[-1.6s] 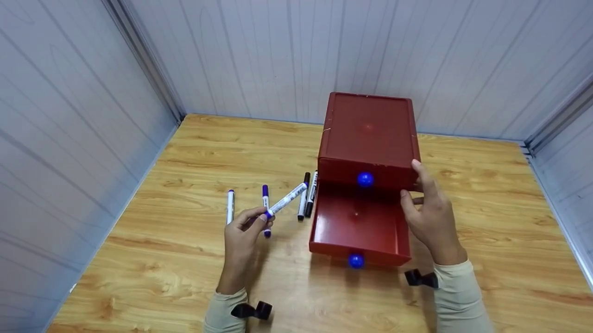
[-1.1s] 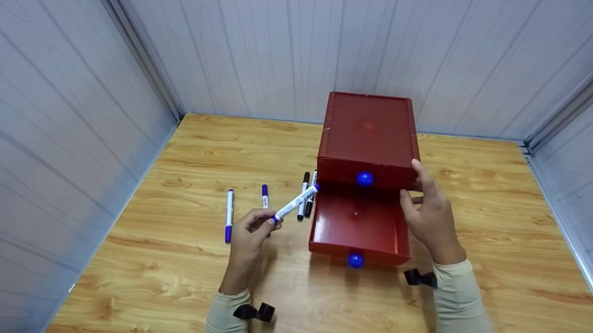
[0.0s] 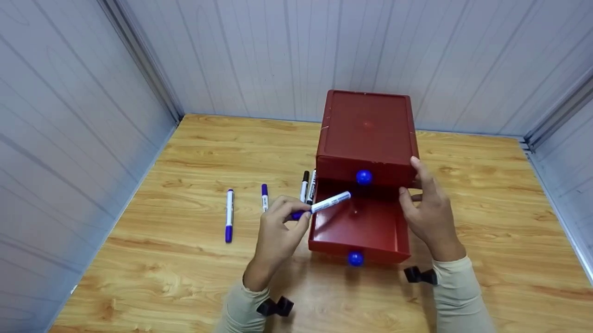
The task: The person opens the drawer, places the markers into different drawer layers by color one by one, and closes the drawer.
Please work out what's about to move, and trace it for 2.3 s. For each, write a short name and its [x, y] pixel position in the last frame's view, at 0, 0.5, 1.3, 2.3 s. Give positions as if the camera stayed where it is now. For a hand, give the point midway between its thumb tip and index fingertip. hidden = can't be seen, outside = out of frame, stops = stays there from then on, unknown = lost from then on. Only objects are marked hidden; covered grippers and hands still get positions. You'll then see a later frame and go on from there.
white marker with blue cap: [321, 205] [329, 208] [344, 215] [347, 216]
left hand: [307, 210] [322, 209] [341, 222] [342, 222]

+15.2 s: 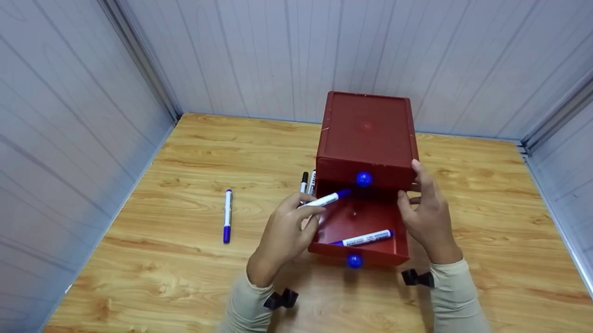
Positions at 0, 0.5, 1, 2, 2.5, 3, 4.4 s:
white marker with blue cap: [322, 202] [321, 197] [337, 200] [362, 233] stops
left hand: [320, 211] [326, 206] [343, 209] [352, 215] [347, 213] [326, 202] [249, 201]

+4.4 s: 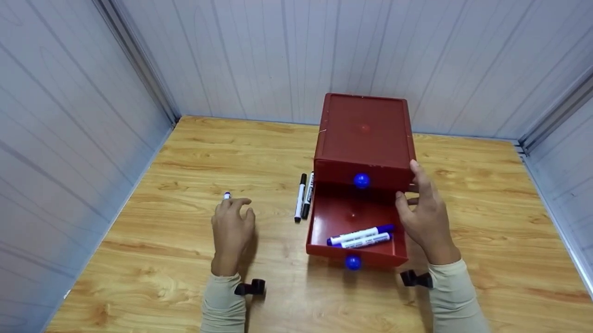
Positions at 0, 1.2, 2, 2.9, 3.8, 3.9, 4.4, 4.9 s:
white marker with blue cap: [227, 200] [224, 216] [231, 216] [237, 211] [252, 197] [252, 197] [259, 196] [265, 196]
left hand: [248, 204] [228, 212] [232, 216] [238, 213] [250, 202] [250, 202] [258, 203] [264, 203]

